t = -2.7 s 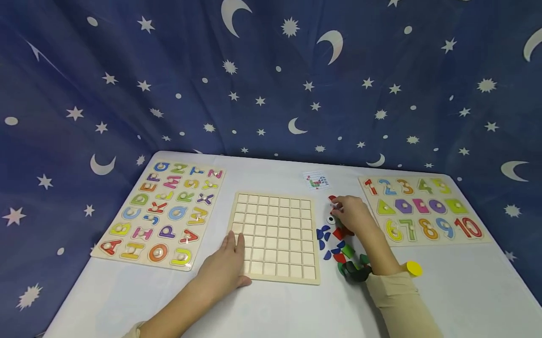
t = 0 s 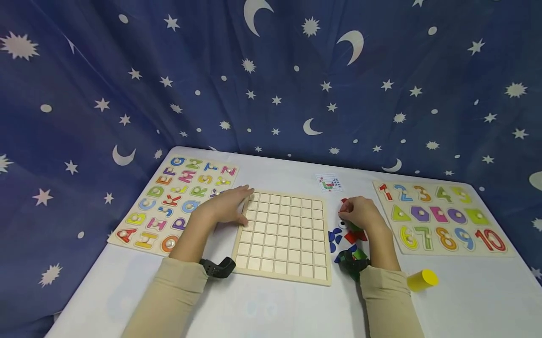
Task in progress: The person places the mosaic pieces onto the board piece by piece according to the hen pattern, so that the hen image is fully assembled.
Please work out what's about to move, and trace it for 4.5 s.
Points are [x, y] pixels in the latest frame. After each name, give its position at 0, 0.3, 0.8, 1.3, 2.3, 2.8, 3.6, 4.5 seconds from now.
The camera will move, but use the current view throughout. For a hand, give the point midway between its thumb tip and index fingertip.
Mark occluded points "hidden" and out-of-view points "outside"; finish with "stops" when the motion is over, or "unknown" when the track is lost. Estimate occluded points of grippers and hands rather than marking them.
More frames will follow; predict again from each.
red triangle mosaic piece: hidden hidden [339, 204] [308, 204] [254, 211] [251, 214] stops
right hand: [339, 215] [339, 215] [336, 212] [308, 202] [255, 208] [252, 211] [248, 216] [259, 208]

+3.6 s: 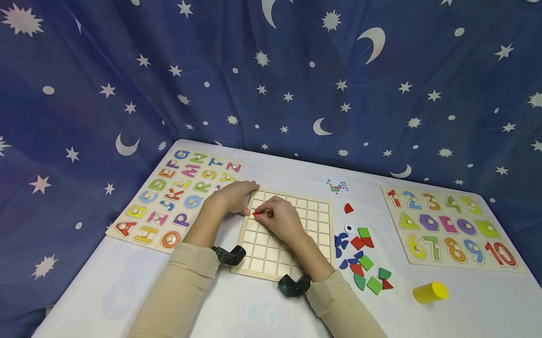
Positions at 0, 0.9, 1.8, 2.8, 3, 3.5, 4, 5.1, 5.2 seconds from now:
red quarter-circle mosaic piece: [348, 208] [348, 208] [349, 207] [316, 196] [292, 198] [273, 204] stops
right hand: [253, 215] [265, 208] [346, 207] [319, 196] [296, 198] [275, 203] [272, 203] stops

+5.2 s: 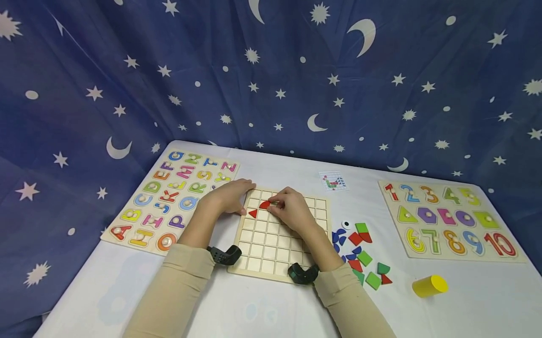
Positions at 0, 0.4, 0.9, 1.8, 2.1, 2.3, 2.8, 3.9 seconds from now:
white eye mosaic piece with black dot: [346, 223] [346, 223] [346, 223] [339, 214] [339, 214] [342, 211] [313, 196] [263, 214]
right hand: [267, 205] [267, 203] [310, 199] [336, 215] [337, 215] [336, 211] [310, 196] [263, 212]

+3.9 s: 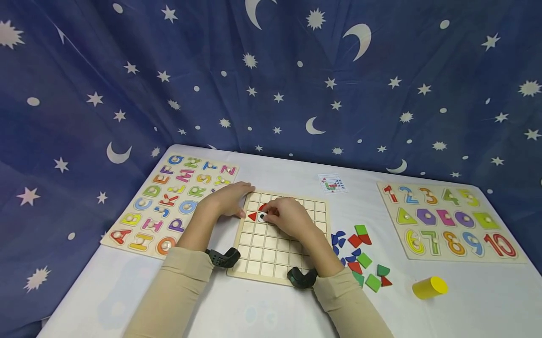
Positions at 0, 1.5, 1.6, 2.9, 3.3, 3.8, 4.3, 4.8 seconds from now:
light green square mosaic piece: [361, 230] [361, 230] [361, 230] [361, 230] [361, 230] [353, 219] [351, 216] [338, 208]
right hand: [262, 215] [260, 215] [260, 216] [289, 203] [348, 219] [352, 220] [349, 218] [338, 207]

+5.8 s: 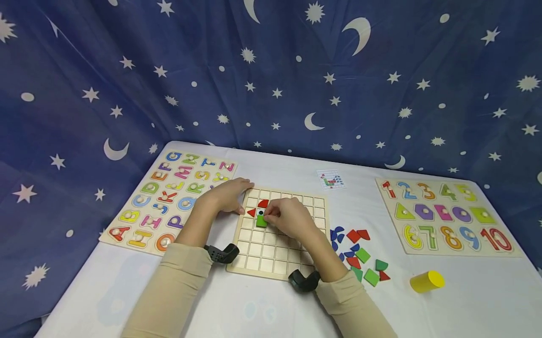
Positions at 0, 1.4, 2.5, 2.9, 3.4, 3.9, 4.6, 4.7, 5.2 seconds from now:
light green square mosaic piece: [362, 255] [362, 255] [362, 255] [362, 255] hidden hidden [353, 229] [354, 228] [355, 225]
red square mosaic piece: [353, 236] [353, 236] [353, 236] [353, 236] [353, 236] [353, 236] [347, 220] stops
right hand: [264, 219] [262, 224] [269, 220] [325, 207] [355, 227] stops

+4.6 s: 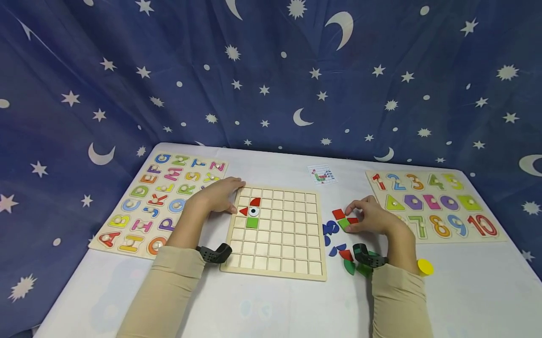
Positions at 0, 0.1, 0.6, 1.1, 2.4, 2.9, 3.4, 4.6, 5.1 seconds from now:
light green square mosaic piece: [343, 223] [344, 222] [345, 219] [334, 204] [250, 233] stops
right hand: [343, 221] [343, 222] [344, 220] [334, 205] [252, 230] [251, 235] [252, 235] [253, 236] [277, 218]

